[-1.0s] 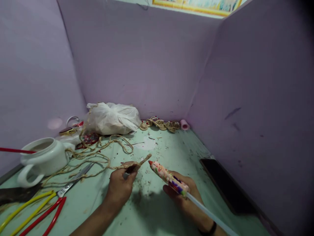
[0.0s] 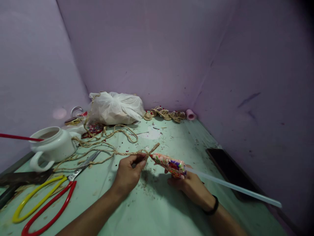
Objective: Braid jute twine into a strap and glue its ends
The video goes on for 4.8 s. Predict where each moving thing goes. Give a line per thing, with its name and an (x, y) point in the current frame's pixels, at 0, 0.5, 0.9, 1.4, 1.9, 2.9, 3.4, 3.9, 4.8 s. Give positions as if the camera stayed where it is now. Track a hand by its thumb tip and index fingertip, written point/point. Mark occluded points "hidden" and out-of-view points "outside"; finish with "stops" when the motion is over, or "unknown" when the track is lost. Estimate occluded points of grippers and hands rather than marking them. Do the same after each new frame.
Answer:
colorful patterned hot glue gun: (170, 165) (172, 165) (173, 164) (178, 161) (179, 160) (174, 163) (173, 163) (180, 144) (182, 148)
jute twine strap: (150, 153) (150, 153) (149, 153) (149, 154) (150, 153) (149, 153) (149, 154) (150, 157) (151, 163)
right hand: (170, 181)/(166, 176) (171, 179)/(169, 176) (172, 178)/(170, 175) (172, 176)/(175, 175) (174, 175)/(174, 172) (172, 180)/(171, 177) (172, 179)/(174, 177) (180, 147)/(185, 153) (159, 166)/(154, 164)

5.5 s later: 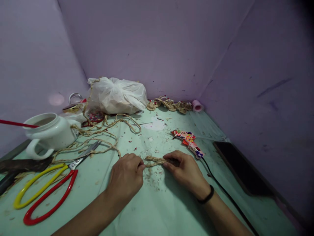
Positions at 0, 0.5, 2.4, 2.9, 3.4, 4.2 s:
white paper tissue: (76, 118) (76, 118) hidden (111, 125) (138, 143) (155, 160)
right hand: (164, 163)/(162, 159) (164, 160)/(161, 161) (168, 158)/(164, 161) (169, 158)/(164, 160) (169, 158)/(164, 159) (156, 157)/(150, 150)

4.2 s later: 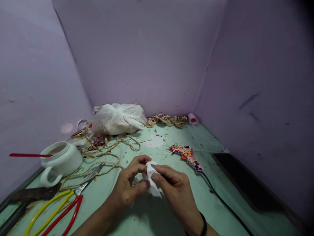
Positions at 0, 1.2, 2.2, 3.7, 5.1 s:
white paper tissue: (153, 178) (146, 178) (117, 147) stops
left hand: (149, 185)/(151, 178) (132, 166)/(143, 162) (149, 176)/(149, 179) (144, 175)/(151, 171) (152, 175)/(155, 169)
right hand: (152, 175)/(147, 169) (159, 170)/(153, 179) (164, 174)/(163, 172) (163, 177)/(160, 176) (165, 175)/(160, 172)

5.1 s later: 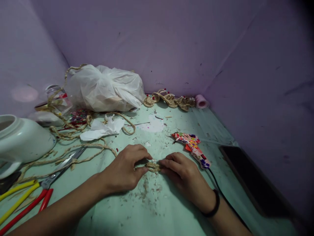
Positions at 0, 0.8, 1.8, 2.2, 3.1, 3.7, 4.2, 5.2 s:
jute twine strap: (154, 167) (154, 163) (151, 165) (150, 163) (150, 162) (155, 164) (159, 166) (169, 168)
left hand: (147, 168)/(152, 163) (146, 157)/(149, 162) (146, 161)/(146, 168) (145, 158)/(146, 168) (140, 160)/(140, 165) (149, 163)/(151, 165) (147, 162)/(148, 167) (157, 166)/(163, 173)
right hand: (163, 169)/(157, 164) (163, 164)/(157, 161) (158, 167)/(154, 163) (158, 166)/(154, 164) (158, 165)/(153, 164) (160, 169)/(158, 160) (172, 167)/(168, 172) (181, 171)/(173, 172)

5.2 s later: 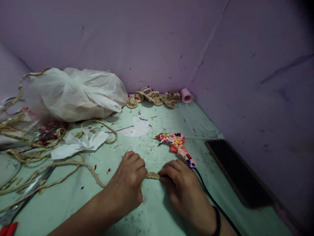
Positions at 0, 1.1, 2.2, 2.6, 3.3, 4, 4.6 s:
jute twine strap: (153, 176) (155, 178) (146, 177) (146, 176) (147, 177) hidden hidden
left hand: (140, 176)/(147, 183) (142, 175)/(144, 183) (140, 180)/(143, 181) (141, 181)/(142, 183) (140, 180)/(142, 183) (143, 182)/(143, 185) (143, 182)/(144, 184)
right hand: (166, 177)/(158, 180) (170, 180)/(163, 184) (153, 180)/(149, 180) (152, 180)/(150, 183) (153, 181)/(149, 181) (153, 183)/(150, 186) (151, 184)/(147, 185)

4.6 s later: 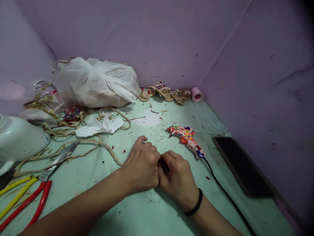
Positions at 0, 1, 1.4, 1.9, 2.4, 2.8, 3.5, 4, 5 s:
jute twine strap: hidden hidden hidden (185, 185) (189, 162) (175, 160) (170, 162) (172, 161) (157, 167)
white paper tissue: (100, 126) (100, 126) (100, 126) (100, 126) (100, 126) (111, 130) hidden hidden (61, 146)
left hand: (155, 163)/(156, 165) (155, 167)/(155, 167) (153, 165)/(154, 166) (162, 175)/(164, 177) (162, 165)/(163, 167) (98, 139)/(105, 131) unknown
right hand: (161, 166)/(158, 166) (164, 165)/(159, 167) (162, 165)/(159, 165) (197, 152)/(172, 162) (171, 161)/(167, 157) (171, 158)/(168, 154) (162, 159)/(161, 158) (174, 158)/(167, 154) (156, 174)/(154, 167)

